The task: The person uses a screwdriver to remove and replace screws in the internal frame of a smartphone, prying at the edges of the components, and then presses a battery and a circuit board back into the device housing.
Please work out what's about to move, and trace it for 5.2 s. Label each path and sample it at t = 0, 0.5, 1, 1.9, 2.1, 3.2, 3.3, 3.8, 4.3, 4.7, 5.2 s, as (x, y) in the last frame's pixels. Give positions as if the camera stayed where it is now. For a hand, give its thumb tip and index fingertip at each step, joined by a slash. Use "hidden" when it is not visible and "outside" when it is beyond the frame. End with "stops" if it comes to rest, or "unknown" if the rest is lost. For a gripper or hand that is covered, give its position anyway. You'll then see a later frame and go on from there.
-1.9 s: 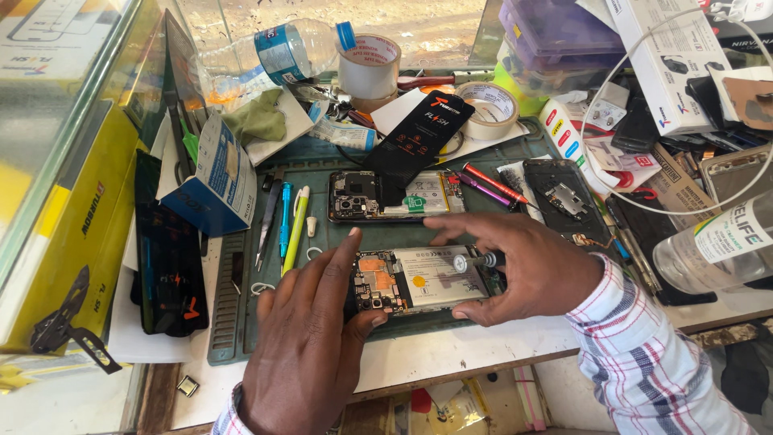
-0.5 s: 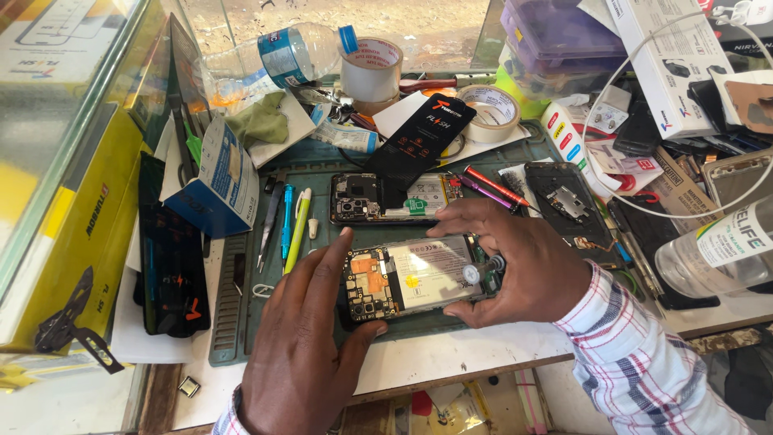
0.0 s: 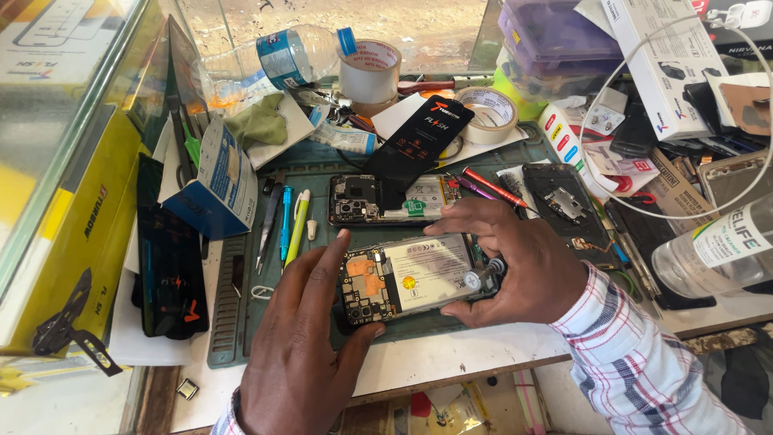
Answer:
opened smartphone with exposed battery: (413, 277) (413, 278) (413, 277) (408, 280) (411, 281) (405, 256) (402, 253) (389, 250) (396, 248) (404, 250) (409, 250)
gray precision screwdriver: (484, 274) (484, 276) (488, 279) (496, 274) (498, 271) (477, 279) (477, 273) (450, 198) (461, 209) (465, 210) (468, 204)
left hand: (376, 335)/(338, 233) (375, 334)/(338, 233) (373, 336)/(337, 232) (388, 332)/(328, 230) (389, 335)/(330, 233) (398, 281)/(397, 261) (390, 275)/(390, 244) (387, 275)/(367, 224) (394, 275)/(385, 249) (402, 278)/(392, 242) (407, 280)/(398, 252)
right hand: (445, 311)/(451, 209) (447, 312)/(453, 209) (450, 313)/(447, 218) (451, 323)/(447, 220) (455, 326)/(448, 220) (427, 321)/(440, 208) (422, 315)/(438, 207) (410, 211)/(400, 194) (428, 223)/(415, 210) (428, 225)/(413, 216) (432, 222)/(415, 208)

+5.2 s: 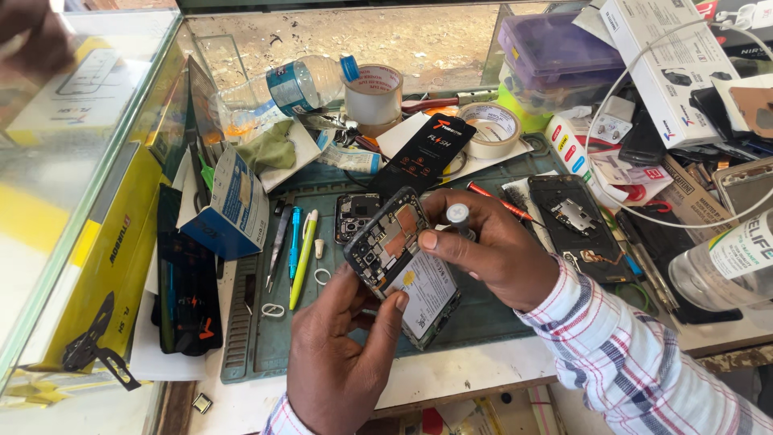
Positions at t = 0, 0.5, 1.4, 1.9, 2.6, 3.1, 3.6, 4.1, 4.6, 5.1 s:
opened smartphone with exposed battery: (403, 267) (411, 267) (397, 265) (346, 251) (351, 255) (360, 248) (356, 269) (356, 270) (367, 274) (372, 276)
gray precision screwdriver: (460, 220) (469, 212) (454, 220) (451, 238) (450, 239) (429, 283) (438, 294) (451, 290) (452, 325) (449, 322)
left hand: (401, 297)/(392, 269) (407, 301)/(402, 268) (397, 296)/(382, 258) (344, 277)/(332, 247) (350, 282)/(336, 248) (378, 294)/(340, 244) (394, 314)/(353, 237) (387, 312)/(343, 239) (400, 321)/(354, 238) (410, 327)/(370, 247)
right hand: (425, 239)/(410, 224) (433, 239)/(420, 227) (418, 237)/(410, 234) (415, 252)/(398, 241) (409, 255)/(395, 224) (394, 326)/(382, 217) (418, 346)/(376, 247) (412, 366)/(388, 246) (397, 352)/(373, 271) (406, 349)/(382, 277)

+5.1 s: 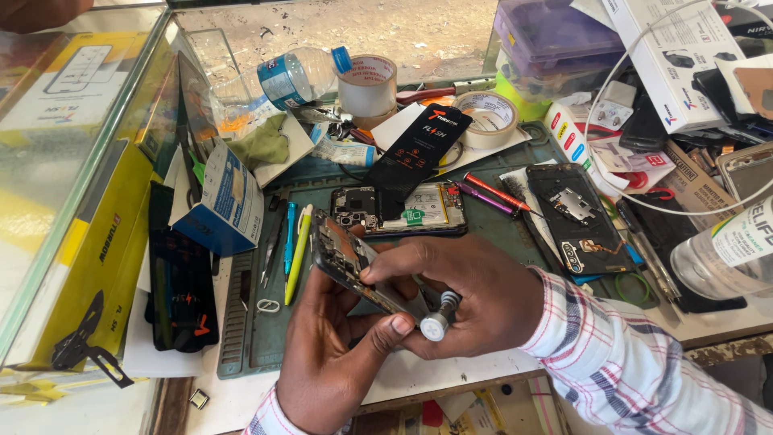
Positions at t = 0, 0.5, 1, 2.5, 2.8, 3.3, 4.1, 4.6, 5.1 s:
gray precision screwdriver: (441, 314) (440, 316) (457, 304) (474, 284) (470, 282) (469, 276) stops
left hand: (404, 320)/(364, 240) (405, 320)/(376, 252) (400, 312)/(352, 234) (424, 311)/(347, 225) stops
right hand: (400, 341)/(372, 269) (397, 342)/(372, 274) (411, 338)/(384, 263) (420, 299)/(422, 284) stops

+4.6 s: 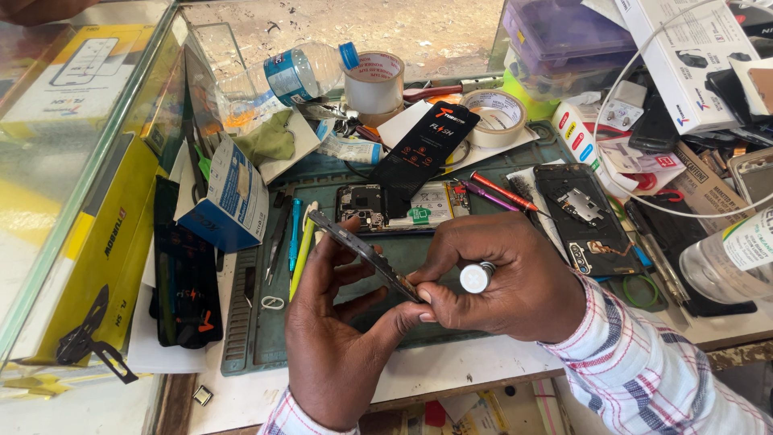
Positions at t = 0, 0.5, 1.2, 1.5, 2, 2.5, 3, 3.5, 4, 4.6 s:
opened smartphone with exposed battery: (370, 257) (370, 258) (370, 257) (369, 259) (370, 258) (370, 264) (359, 256) (380, 237) (360, 271) (351, 272)
gray precision screwdriver: (479, 274) (480, 274) (478, 272) (476, 274) (476, 275) (475, 284) (462, 296) (473, 254) (450, 323) (452, 320)
left hand: (427, 310)/(346, 225) (429, 311)/(349, 225) (426, 310)/(343, 224) (428, 312)/(349, 225) (431, 314)/(350, 222) (419, 306)/(345, 226) (400, 292)/(339, 226) (387, 284)/(340, 221) (393, 307)/(328, 221) (381, 305)/(322, 226)
right hand: (427, 297)/(431, 287) (425, 298)/(430, 288) (425, 298)/(431, 288) (424, 301)/(430, 290) (424, 303)/(430, 293) (423, 291)/(411, 271) (416, 312)/(398, 262) (430, 261)/(419, 234) (403, 329)/(383, 279) (402, 354)/(388, 280)

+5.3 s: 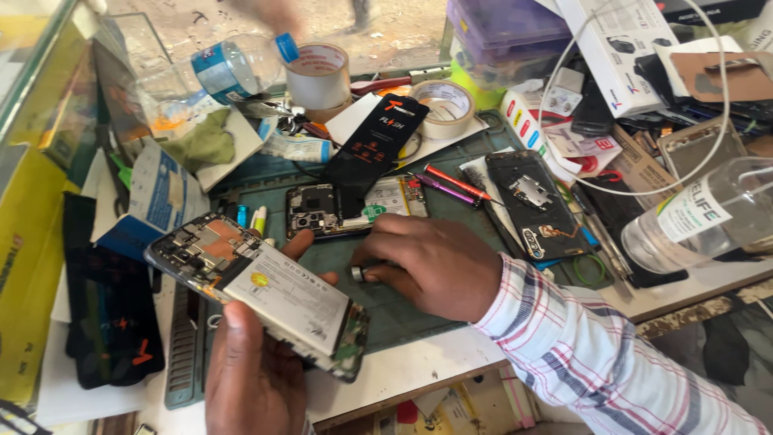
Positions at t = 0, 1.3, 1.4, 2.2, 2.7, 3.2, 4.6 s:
opened smartphone with exposed battery: (260, 291) (285, 306) (285, 306) (287, 305) (290, 305) (292, 308) (298, 311)
gray precision screwdriver: (365, 274) (406, 290) stops
silver motherboard shield plate: (531, 192) (520, 185) (522, 185) (525, 189) (550, 195) hidden (515, 161)
left hand: (220, 306)/(261, 242) (263, 295)/(290, 252) (267, 296)/(293, 252) (268, 297)/(287, 249) (272, 295)/(293, 252) (276, 293)/(301, 255) (276, 299)/(305, 255)
right hand: (369, 281)/(363, 264) (517, 249)/(556, 170) (517, 251)/(554, 173) (539, 248)/(559, 191) (532, 207)/(540, 198) (543, 163)/(553, 160) (523, 180)/(536, 177)

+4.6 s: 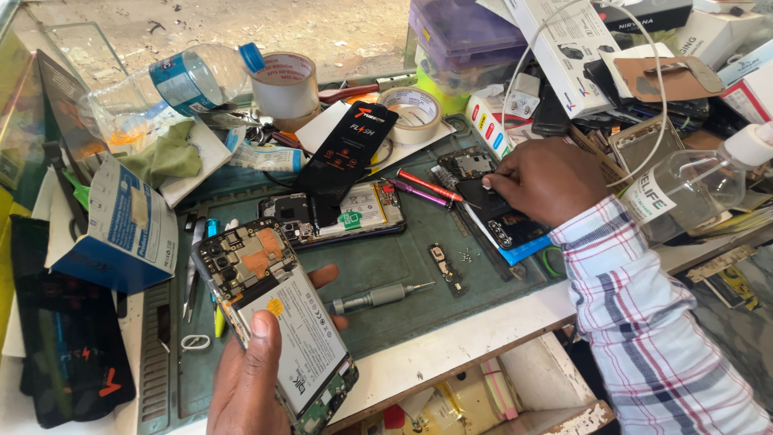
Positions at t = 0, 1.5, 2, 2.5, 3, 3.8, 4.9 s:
opened smartphone with exposed battery: (277, 323) (312, 323) (314, 326) (312, 328) (310, 335) (324, 341) (362, 338)
small metal connector bracket: (487, 182) (374, 216) (355, 230) (362, 239) (364, 237) hidden hidden
left hand: (254, 311)/(281, 266) (312, 318)/(293, 266) (316, 318)/(291, 270) (318, 318)/(296, 274) (304, 322)/(266, 269) (296, 343)/(313, 297) (348, 347)/(333, 275)
right hand: (490, 183)/(502, 179) (387, 220)/(375, 206) (380, 230)/(361, 223) (379, 245)/(362, 228) (378, 248)/(373, 235) (386, 273)/(381, 264) (438, 307)/(434, 291)

